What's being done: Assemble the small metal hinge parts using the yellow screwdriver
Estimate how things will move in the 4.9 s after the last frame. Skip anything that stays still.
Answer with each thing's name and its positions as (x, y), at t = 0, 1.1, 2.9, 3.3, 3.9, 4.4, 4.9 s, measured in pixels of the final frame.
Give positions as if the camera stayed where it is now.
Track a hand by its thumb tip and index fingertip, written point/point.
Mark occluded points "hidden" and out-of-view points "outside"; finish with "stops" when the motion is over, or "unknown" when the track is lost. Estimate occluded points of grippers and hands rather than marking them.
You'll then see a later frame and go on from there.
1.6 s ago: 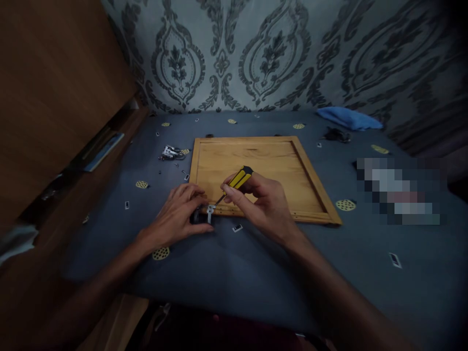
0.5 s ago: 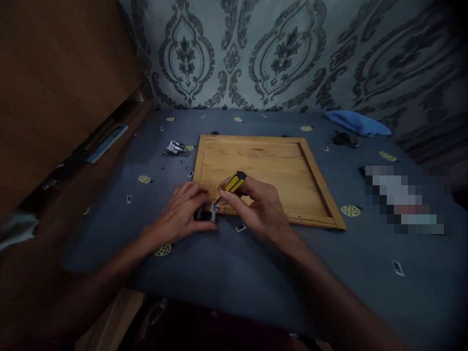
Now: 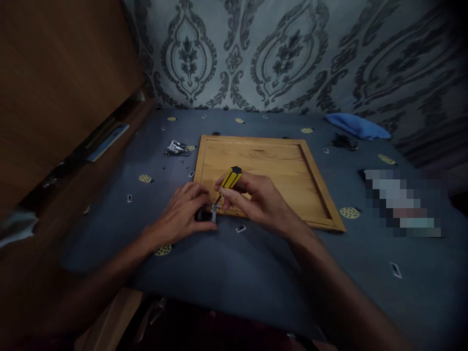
yellow screwdriver: (228, 183) (237, 185) (246, 175) (229, 166) (219, 170) (212, 172) (212, 172)
left hand: (217, 227)/(214, 207) (217, 227)/(213, 206) (205, 218)/(212, 219) unknown
right hand: (214, 189)/(219, 196) (224, 188)/(223, 187) (232, 178)/(233, 174) (221, 177)/(223, 184) (224, 179)/(219, 178) (248, 180)/(243, 184) (248, 181)/(243, 186)

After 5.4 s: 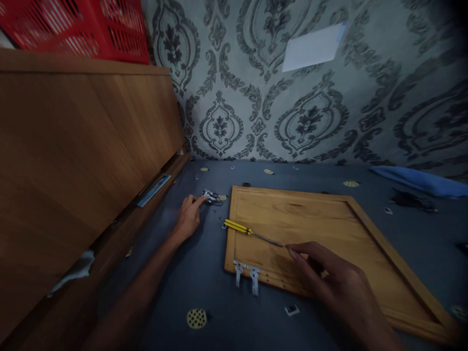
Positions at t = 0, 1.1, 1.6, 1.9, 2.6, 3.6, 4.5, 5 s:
silver metal hinge hook: hidden hidden hidden hidden (204, 227) (204, 228) (216, 245) (230, 273)
left hand: (196, 207)/(208, 200) (193, 209)/(198, 207) (194, 209)/(196, 210) (194, 208)/(194, 211) (191, 207)/(194, 205) (198, 232)/(197, 229) (216, 241)/(214, 237) (234, 266)/(229, 261)
right hand: (293, 249)/(286, 252) (295, 250)/(287, 253) (293, 250)/(286, 253) (293, 250)/(287, 254) (292, 250)/(286, 254) (297, 250)/(290, 253) (266, 267)/(257, 268) (243, 287)/(232, 286)

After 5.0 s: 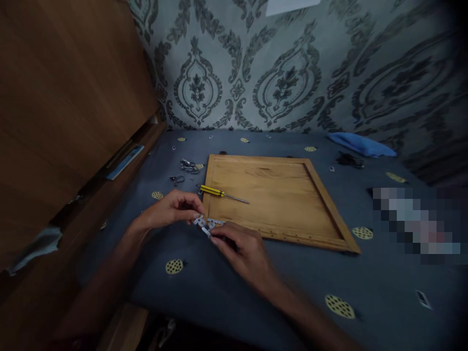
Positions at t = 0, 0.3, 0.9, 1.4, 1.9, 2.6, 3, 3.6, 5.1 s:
silver metal hinge hook: (204, 227) (202, 245) (240, 234) (236, 233) (236, 233) (236, 233) (235, 232) (234, 233) (232, 237)
left hand: (206, 220)/(202, 218) (212, 237)/(208, 236) (230, 240)/(231, 220) (237, 251)/(236, 228) (235, 251)/(236, 227) (228, 249)/(228, 224) (237, 252)/(236, 228) (235, 245)/(234, 230) (233, 243)/(238, 228)
right hand: (213, 235)/(204, 237) (207, 259)/(203, 264) (239, 241)/(241, 253) (236, 238)/(238, 248) (232, 238)/(237, 249) (233, 238)/(237, 247) (232, 238)/(238, 247) (250, 234)/(240, 231) (257, 247)/(235, 236)

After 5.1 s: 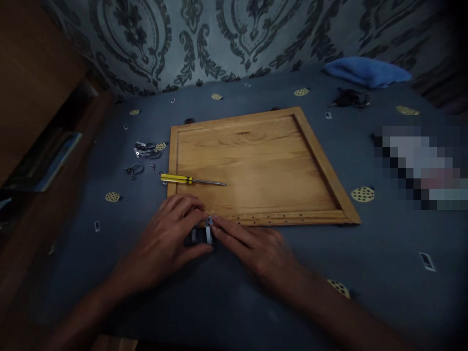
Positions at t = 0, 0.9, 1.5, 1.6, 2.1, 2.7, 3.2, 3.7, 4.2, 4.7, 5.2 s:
left hand: (207, 241)/(210, 223) (207, 239)/(211, 224) (207, 240)/(212, 222) (207, 240)/(212, 222) (207, 241)/(211, 223) (197, 246)/(196, 216) (195, 245)/(195, 221) (197, 241)/(192, 224) (199, 247)/(192, 221) (169, 208)/(179, 210) (164, 219)/(193, 216)

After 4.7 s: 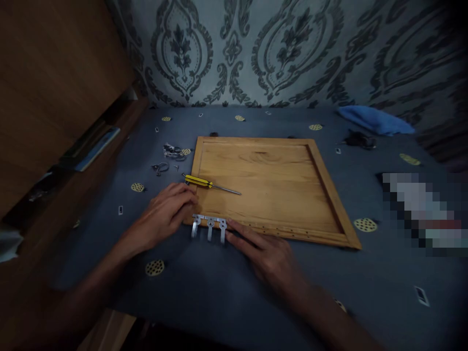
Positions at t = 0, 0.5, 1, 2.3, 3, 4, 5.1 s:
left hand: (193, 204)/(199, 208) (185, 213)/(211, 216) (182, 217)/(212, 218) (223, 247)/(222, 220) (224, 241)/(224, 221) (226, 242)/(222, 224) (228, 251)/(218, 225)
right hand: (251, 242)/(223, 235) (251, 243)/(222, 234) (251, 242)/(222, 234) (242, 241)/(220, 232) (248, 242)/(222, 232) (254, 239)/(233, 238) (186, 168)/(184, 171)

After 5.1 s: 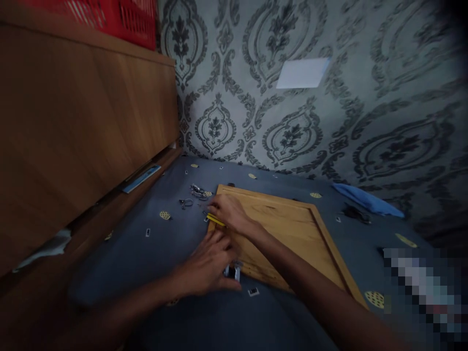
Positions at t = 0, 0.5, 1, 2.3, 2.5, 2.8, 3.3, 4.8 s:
small screw: hidden hidden hidden (218, 208) (219, 209) (236, 218) (250, 257) hidden
left hand: (242, 296)/(233, 266) (243, 296)/(236, 264) (248, 293)/(235, 265) (242, 294)/(233, 266) (240, 291)/(233, 265) stops

